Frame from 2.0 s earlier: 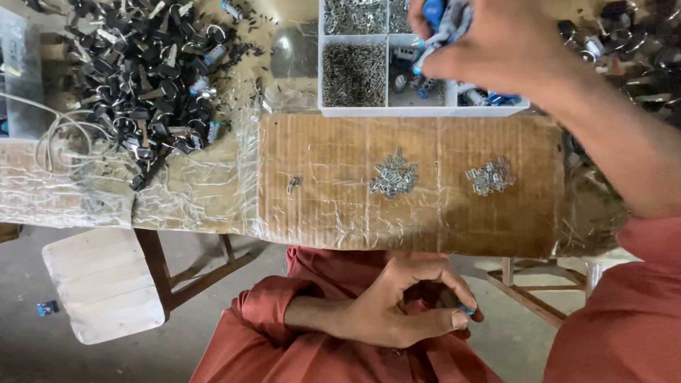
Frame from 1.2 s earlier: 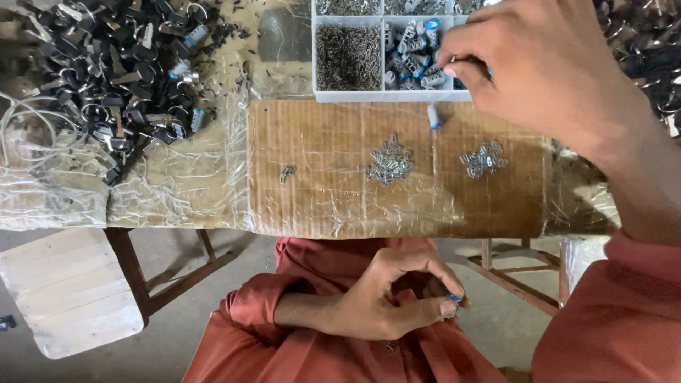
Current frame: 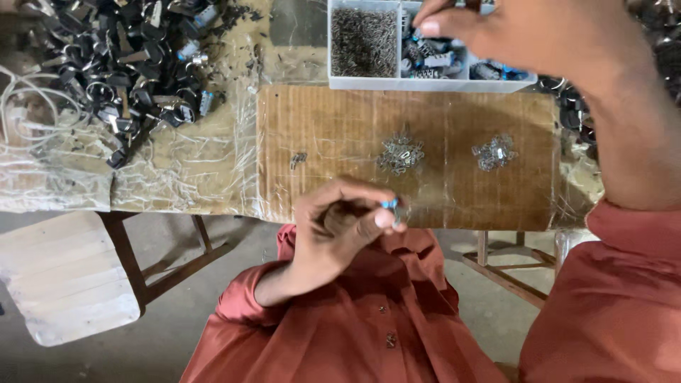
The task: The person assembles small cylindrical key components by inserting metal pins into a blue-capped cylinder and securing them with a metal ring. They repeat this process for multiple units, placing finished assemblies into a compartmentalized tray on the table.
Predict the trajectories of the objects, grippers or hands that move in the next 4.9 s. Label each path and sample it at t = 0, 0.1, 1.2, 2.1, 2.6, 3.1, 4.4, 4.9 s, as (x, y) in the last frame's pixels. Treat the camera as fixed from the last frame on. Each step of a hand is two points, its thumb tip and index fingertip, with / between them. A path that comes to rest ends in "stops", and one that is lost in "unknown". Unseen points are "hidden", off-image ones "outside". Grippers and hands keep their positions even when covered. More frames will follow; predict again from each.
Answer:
blue-capped lock cylinder: (392, 212) (390, 170) (349, 183) (362, 179) (340, 179) (323, 197) (447, 243) (468, 262)
left hand: (384, 214)/(390, 192) (373, 175)/(385, 153) (342, 177)/(333, 171) (354, 178)/(352, 163) (334, 174)/(328, 163) (314, 190)/(313, 181) (437, 242)/(447, 229) (459, 264)/(470, 252)
right hand: (412, 44)/(421, 36) (368, 54)/(371, 52) (624, 126)/(641, 109) unknown

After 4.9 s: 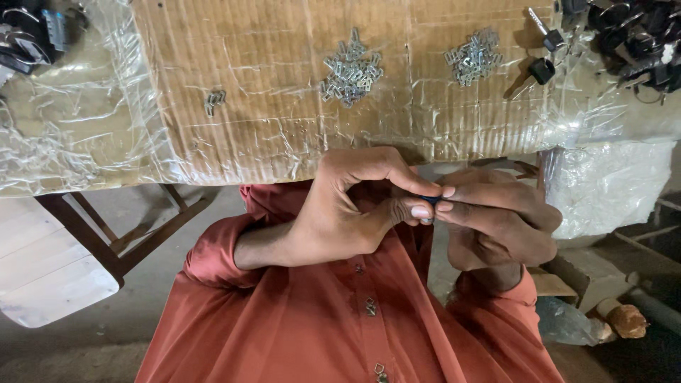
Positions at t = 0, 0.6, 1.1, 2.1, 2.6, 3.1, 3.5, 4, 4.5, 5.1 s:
blue-capped lock cylinder: (430, 202) (375, 212) (350, 208) (405, 194) (398, 181) (403, 189) (414, 235) (391, 200) (399, 190) (304, 201)
left hand: (420, 205)/(430, 192) (379, 209)/(371, 205) (350, 205)/(346, 197) (398, 194)/(405, 179) (388, 179)/(395, 166) (392, 185)/(401, 176) (400, 236)/(414, 230) (387, 202)/(390, 186) (389, 193)/(395, 179) (303, 200)/(298, 192)
right hand: (431, 202)/(446, 198) (426, 156)/(450, 120) (450, 158)/(452, 147) (446, 173)/(456, 168) (426, 165)/(431, 166) (421, 175)/(428, 182) (402, 204)/(435, 179) (452, 180)/(455, 182) (415, 178)/(422, 185) (360, 175)/(360, 153)

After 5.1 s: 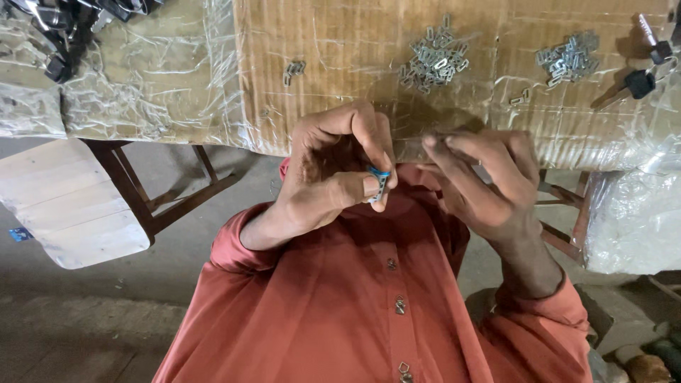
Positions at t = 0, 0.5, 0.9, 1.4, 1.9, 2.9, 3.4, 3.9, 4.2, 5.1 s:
blue-capped lock cylinder: (379, 184) (436, 172) (437, 218) (419, 154) (414, 151) (277, 176) (292, 151) (258, 127) (270, 132) (441, 145)
left hand: (379, 182)/(373, 173) (427, 179)/(433, 157) (416, 219)/(443, 212) (406, 166)/(413, 141) (403, 161)/(408, 136) (289, 186)/(278, 166) (282, 157)/(280, 139) (252, 132)/(246, 111) (257, 140)/(255, 119) (428, 158)/(440, 123)
right hand: (422, 169)/(432, 145) (489, 167)/(498, 161) (434, 211)/(457, 191) (419, 163)/(434, 136) (490, 169)/(495, 170) (338, 156)/(344, 121) (358, 141)/(351, 140) (351, 132)/(351, 105) (347, 171)/(355, 122) (457, 155)/(461, 161)

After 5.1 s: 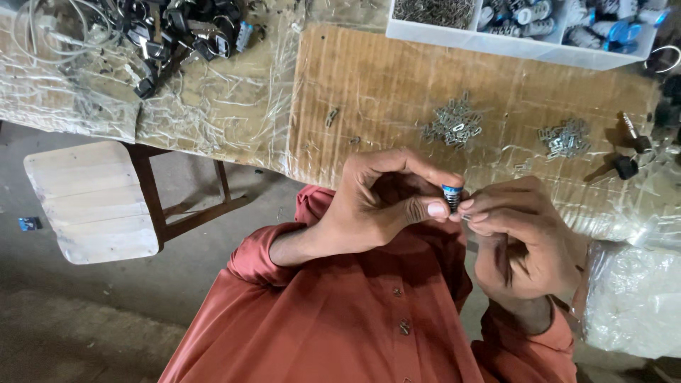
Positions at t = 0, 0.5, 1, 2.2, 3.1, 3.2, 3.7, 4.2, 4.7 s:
blue-capped lock cylinder: (452, 198) (478, 211) (484, 221) (499, 236) (649, 348) (668, 362) hidden hidden hidden
pair of black-headed keys on a ring: (631, 155) (631, 155) (631, 155) (546, 233) (668, 326) (680, 335) hidden hidden hidden
blue-capped lock cylinder: hidden hidden hidden hidden hidden hidden hidden (406, 114) (375, 105)
left hand: (440, 207)/(453, 180) (469, 221)/(483, 200) (479, 232)/(489, 218) (496, 238)/(501, 226) (471, 251)/(517, 214) (471, 243)/(517, 206) (439, 215)/(461, 197) (391, 113)/(394, 93) (360, 98)/(367, 86)
right hand: (465, 208)/(468, 214) (496, 210)/(501, 215) outside/(679, 218) (558, 268)/(569, 245) (622, 337)/(625, 316) (667, 280)/outside (582, 24)/outside outside outside

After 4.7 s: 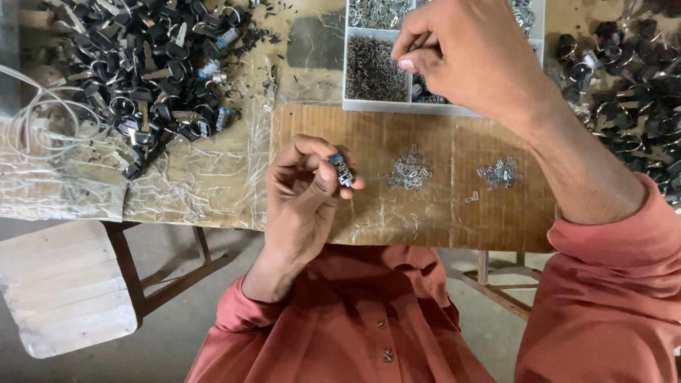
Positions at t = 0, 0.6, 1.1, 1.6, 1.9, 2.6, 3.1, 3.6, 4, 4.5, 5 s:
blue-capped lock cylinder: (342, 169) (371, 141) (367, 148) (368, 155) (368, 153) (380, 146) (379, 143) (387, 145) (376, 146) (369, 144) (343, 143)
left hand: (329, 166)/(333, 154) (360, 150)/(361, 130) (361, 157)/(359, 145) (361, 163)/(357, 148) (363, 161)/(357, 149) (372, 153)/(373, 130) (371, 152)/(371, 130) (379, 155)/(379, 138) (372, 156)/(367, 138) (366, 159)/(358, 138) (338, 152)/(334, 137)
right hand: (410, 54)/(406, 57) (394, 121)/(386, 89) (381, 123)/(396, 97) (395, 141)/(404, 100) (370, 122)/(373, 103) (399, 125)/(412, 102) (397, 123)/(412, 71) (411, 129)/(421, 73) (399, 131)/(407, 75) (392, 96)/(392, 98) (394, 57)/(396, 57)

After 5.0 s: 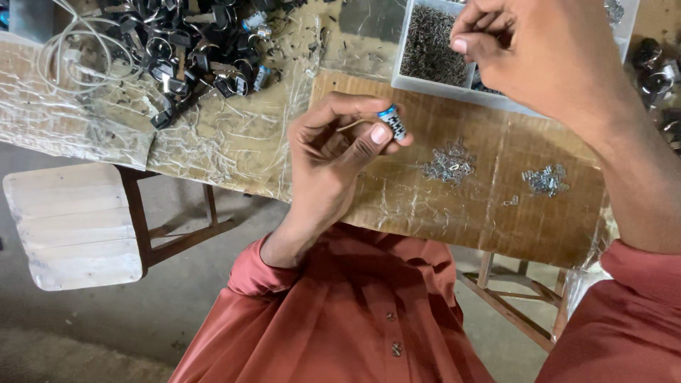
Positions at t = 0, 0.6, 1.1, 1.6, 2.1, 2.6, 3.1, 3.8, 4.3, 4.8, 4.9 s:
blue-capped lock cylinder: (393, 122) (393, 119) (402, 118) (408, 128) (410, 130) (416, 145) (436, 177) (241, 141) (241, 142) (244, 119) (240, 114)
left hand: (384, 131)/(384, 115) (384, 129)/(384, 110) (390, 125)/(391, 107) (400, 137)/(399, 117) (405, 142)/(398, 121) (413, 159)/(403, 147) (432, 189)/(420, 179) (232, 137)/(221, 133) (230, 141)/(221, 127) (243, 121)/(234, 110) (239, 119)/(229, 107)
right hand: (461, 36)/(462, 36) (443, 52)/(450, 49) (448, 90)/(452, 55) (432, 106)/(459, 73) (423, 106)/(438, 93) (443, 137)/(466, 110) (460, 176)/(498, 152) outside outside outside outside

